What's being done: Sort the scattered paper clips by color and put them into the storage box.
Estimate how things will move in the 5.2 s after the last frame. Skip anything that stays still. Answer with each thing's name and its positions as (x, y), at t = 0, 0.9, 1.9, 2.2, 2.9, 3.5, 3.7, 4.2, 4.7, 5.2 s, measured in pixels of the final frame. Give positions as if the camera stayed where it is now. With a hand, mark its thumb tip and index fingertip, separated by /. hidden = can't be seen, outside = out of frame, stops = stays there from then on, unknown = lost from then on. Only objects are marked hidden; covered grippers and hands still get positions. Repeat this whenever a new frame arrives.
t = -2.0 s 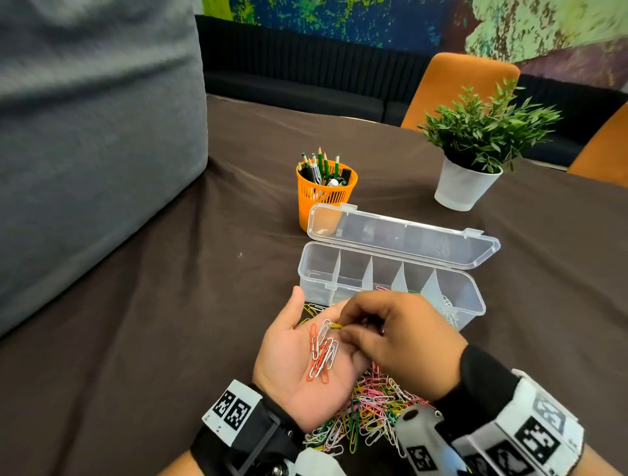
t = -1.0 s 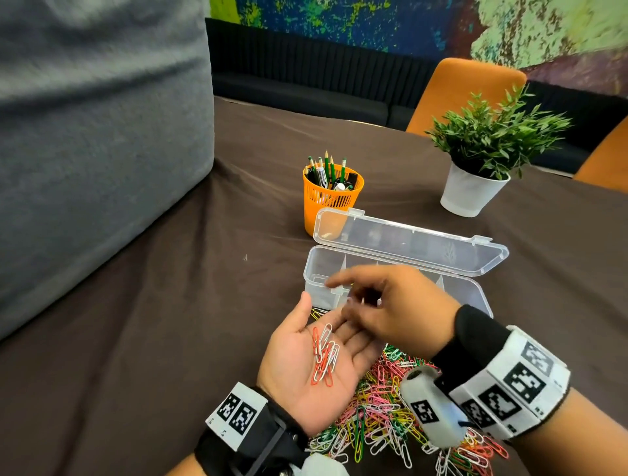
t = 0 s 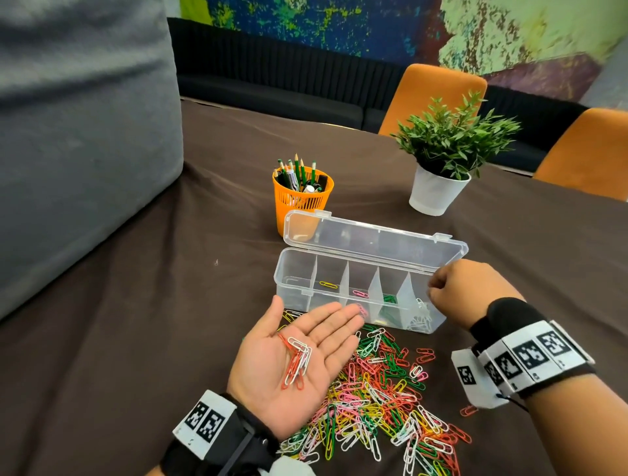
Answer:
bunch of red paper clips: (293, 367) (292, 359) (289, 362) (300, 366) (301, 373) (305, 373) (307, 374) (293, 362) hidden hidden
bunch of white paper clips: (300, 357) (298, 361) (294, 363) (311, 356) (423, 262) hidden hidden hidden hidden hidden
left hand: (285, 296)/(346, 316) (279, 293)/(345, 311) (261, 290)/(328, 305) (265, 290)/(333, 300) (266, 294)/(329, 298) (267, 290)/(328, 301) (268, 290)/(334, 301) (241, 284)/(311, 279) (349, 193)/(348, 238) (327, 269)/(322, 277)
right hand: (437, 291)/(432, 300) (338, 316)/(331, 312) (303, 360)/(295, 346) (322, 357)/(324, 347) (430, 268)/(437, 263) (310, 354)/(291, 346) (316, 350)/(314, 349) (374, 294)/(381, 276) (420, 347)/(425, 292) (421, 356)/(429, 296)

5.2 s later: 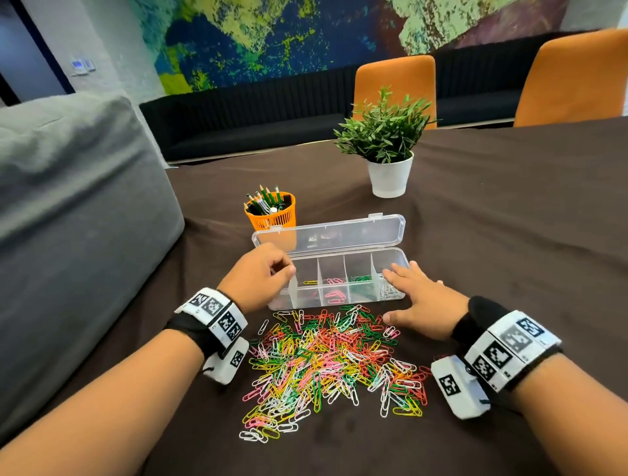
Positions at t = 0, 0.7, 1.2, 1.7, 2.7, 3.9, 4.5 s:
bunch of mixed-color paper clips: hidden hidden (306, 346) (304, 336) (284, 334) (289, 337) (290, 336)
bunch of red and green paper clips: hidden hidden (371, 316) (367, 301) hidden hidden hidden
left hand: (292, 269)/(288, 277) (311, 355)/(316, 346) (314, 332)/(326, 322) (316, 325)/(326, 311) (291, 323)/(296, 310) (296, 325)/(302, 315) (296, 326)/(302, 315)
right hand: (380, 316)/(382, 267) (362, 345)/(357, 345) (370, 303)/(356, 311) (370, 301)/(366, 306) (292, 259)/(296, 268) (309, 277)/(315, 275) (305, 275)/(317, 272)

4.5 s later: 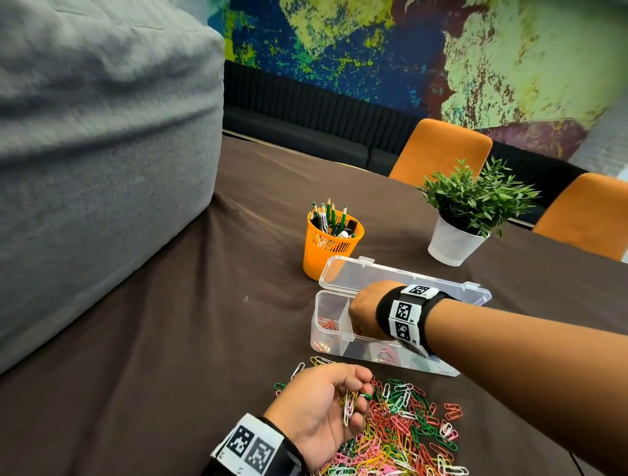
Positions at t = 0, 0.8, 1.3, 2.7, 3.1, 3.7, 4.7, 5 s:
bunch of mixed-color paper clips: (350, 405) (349, 405) (348, 399) (341, 390) (339, 391) (347, 396) (362, 414) (391, 420)
bunch of red and green paper clips: hidden (343, 307) hidden hidden (399, 316) hidden hidden hidden
left hand: (360, 394)/(373, 384) (359, 392)/(372, 382) (359, 384)/(370, 375) (352, 374)/(363, 364) (351, 373)/(361, 361) (357, 380)/(377, 363) (392, 394)/(401, 379) (430, 381)/(427, 379)
right hand: (359, 322)/(372, 323) (334, 309)/(346, 316) (354, 316)/(368, 321) (362, 316)/(344, 296) (404, 308)/(398, 298) (432, 338)/(431, 342) (442, 364)/(442, 358) (435, 371)/(436, 366)

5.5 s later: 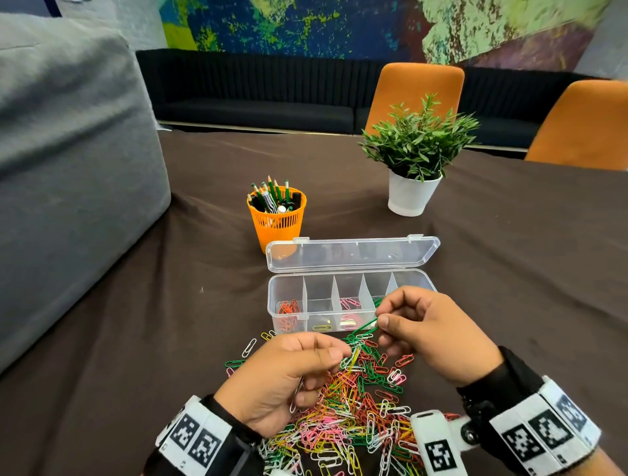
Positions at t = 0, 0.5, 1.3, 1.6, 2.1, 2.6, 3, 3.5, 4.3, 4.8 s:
bunch of mixed-color paper clips: (297, 393) hidden hidden hidden hidden hidden (308, 339) (312, 367) (292, 372) (292, 369)
green paper clips: (363, 329) (367, 317) (384, 303) (397, 295) (373, 306) stops
linked yellow paper clips: (350, 358) (374, 360) (359, 348) (341, 343) (320, 327) (325, 300) (318, 304) (308, 308) stops
left hand: (343, 359)/(349, 355) (364, 352)/(368, 341) (358, 351)/(358, 358) (345, 354)/(339, 356) (315, 337)/(315, 343) (312, 276)/(315, 287) (289, 283)/(334, 305) (312, 352)/(345, 330) (295, 351)/(316, 332) (304, 368)/(321, 333)
right hand: (378, 321)/(379, 319) (380, 309)/(379, 304) (394, 297)/(396, 299) (408, 293)/(410, 292) (397, 278)/(387, 270) (424, 303)/(421, 301) (399, 318)/(396, 303) (356, 322)/(356, 325) (301, 356)/(302, 354) (304, 381)/(320, 361)

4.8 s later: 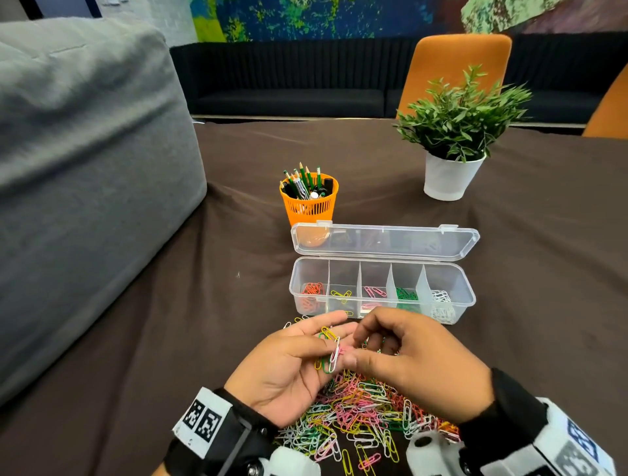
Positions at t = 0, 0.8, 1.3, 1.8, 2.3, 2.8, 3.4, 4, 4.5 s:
bunch of mixed-color paper clips: (329, 351) (331, 342) (338, 358) (352, 356) (315, 322) (343, 250) hidden hidden hidden
bunch of yellow, white and green paper clips: hidden hidden hidden hidden hidden hidden hidden (358, 371) (352, 351)
bunch of green, red and white paper clips: hidden hidden hidden hidden hidden hidden hidden (408, 337) (422, 318)
left hand: (340, 351)/(357, 318) (348, 332)/(353, 316) (360, 339)/(373, 325) (358, 365)/(382, 321) (324, 306)/(334, 306) (344, 244)/(357, 249) (403, 300)/(395, 292) (345, 372)/(347, 371) (349, 361)/(344, 349)
right hand: (342, 364)/(356, 345) (375, 345)/(380, 332) (420, 311)/(418, 308) (360, 345)/(346, 331) (359, 282)/(353, 277) (431, 308)/(432, 315) (414, 411)/(408, 352) (405, 350)/(403, 346) (420, 325)/(417, 312)

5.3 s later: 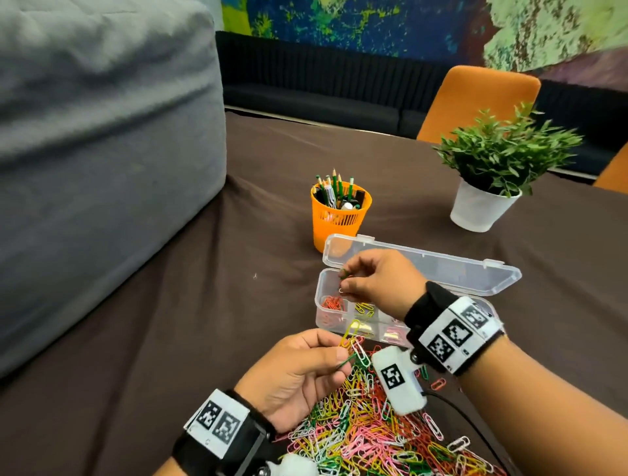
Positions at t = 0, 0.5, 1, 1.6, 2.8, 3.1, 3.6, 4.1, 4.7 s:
bunch of yellow, white and green paper clips: (352, 346) (344, 335) (348, 339) (347, 338) (336, 329) (334, 323) (339, 327) (380, 363) (382, 362)
bunch of green, red and white paper clips: (343, 285) (354, 281) (417, 289) (439, 309) hidden hidden hidden hidden hidden
white paper clip: hidden hidden hidden hidden hidden (358, 295) (442, 290) hidden hidden
left hand: (350, 360)/(346, 349) (341, 355)/(336, 341) (348, 364)/(342, 348) (348, 365)/(342, 348) (338, 347)/(333, 337) (335, 339)/(332, 330) (341, 342)/(334, 332) (373, 369)/(367, 355) (381, 380)/(373, 362)
right hand: (346, 288)/(344, 281) (354, 284)/(348, 277) (420, 290)/(417, 285) (440, 293)/(445, 306) (340, 252)/(342, 285) (371, 239)/(348, 286) (449, 287)/(448, 282) (403, 363)/(399, 350) (494, 323)/(498, 323)

